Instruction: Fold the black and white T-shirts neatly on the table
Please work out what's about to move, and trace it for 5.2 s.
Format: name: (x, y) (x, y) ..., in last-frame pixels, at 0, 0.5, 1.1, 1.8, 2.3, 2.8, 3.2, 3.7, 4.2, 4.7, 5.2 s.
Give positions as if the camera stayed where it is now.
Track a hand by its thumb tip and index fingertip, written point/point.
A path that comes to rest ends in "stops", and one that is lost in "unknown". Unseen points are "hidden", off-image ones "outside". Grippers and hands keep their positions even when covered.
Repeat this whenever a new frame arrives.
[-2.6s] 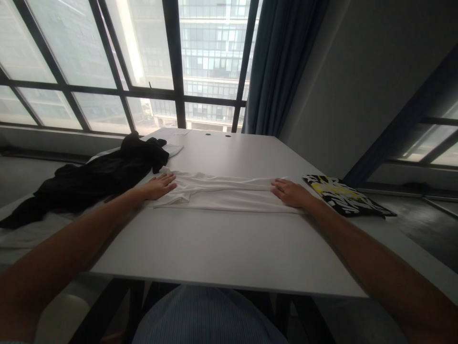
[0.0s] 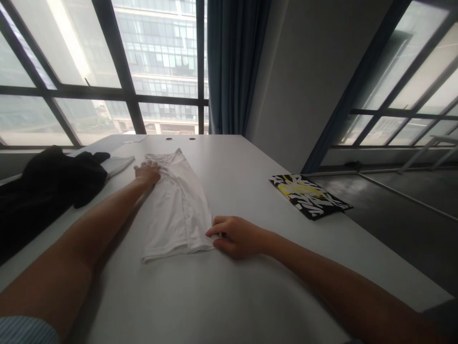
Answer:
white T-shirt: (176, 202) (172, 214) (169, 217) (162, 217) (160, 221) (154, 225) (155, 222) (160, 220) (160, 220) (155, 229) (167, 211)
left hand: (165, 167)/(161, 165) (163, 233)/(165, 213) (158, 261)/(169, 229) (176, 305)/(182, 275) (163, 282)/(165, 278) (163, 264)/(164, 263) (163, 295)/(160, 283) (170, 279)/(185, 242) (121, 260)/(141, 239) (131, 266)/(140, 259) (141, 214)/(145, 210)
right hand: (215, 244)/(206, 240) (209, 229)/(215, 234) (172, 227)/(175, 209) (194, 227)/(193, 225) (194, 233)/(193, 227) (182, 271)/(173, 243) (206, 263)/(200, 260) (185, 256)/(174, 243) (199, 231)/(187, 232) (189, 249)/(188, 248) (191, 203)/(195, 198)

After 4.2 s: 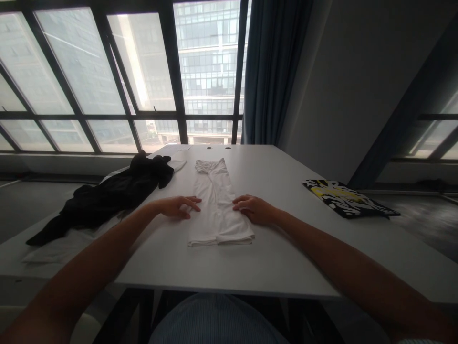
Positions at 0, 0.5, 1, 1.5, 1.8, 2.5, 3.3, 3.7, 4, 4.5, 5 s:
left hand: (191, 220)/(200, 211) (200, 221)/(204, 220) (203, 194)/(202, 193) (201, 208)/(202, 188) (199, 207)/(200, 195) (201, 189)/(201, 190) (209, 193)/(210, 189) (205, 194)/(205, 188) (219, 200)/(219, 192) (218, 199)/(213, 190) (211, 194)/(204, 186)
right hand: (241, 212)/(231, 211) (236, 219)/(235, 220) (235, 192)/(236, 190) (235, 205)/(232, 192) (235, 204)/(233, 191) (231, 189)/(231, 187) (234, 187)/(233, 185) (234, 185)/(234, 184) (221, 191)/(219, 185) (217, 197)/(217, 189) (228, 190)/(229, 184)

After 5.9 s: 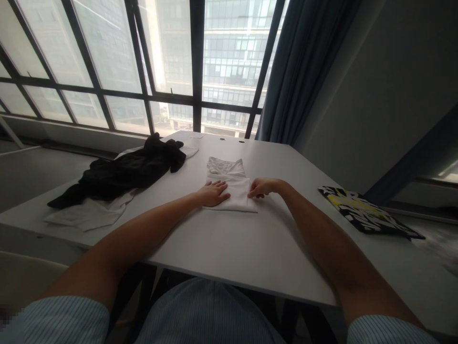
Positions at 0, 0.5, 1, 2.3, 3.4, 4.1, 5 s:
left hand: (231, 195)/(229, 186) (230, 195)/(229, 186) (230, 195)/(230, 186) (230, 195)/(229, 186) (221, 185)/(215, 177) (205, 197)/(210, 192) (214, 182)/(213, 172)
right hand: (246, 201)/(254, 198) (251, 199)/(256, 197) (252, 201)/(259, 200) (252, 215)/(259, 211) (236, 185)/(239, 178) (251, 195)/(242, 189) (244, 185)/(246, 186)

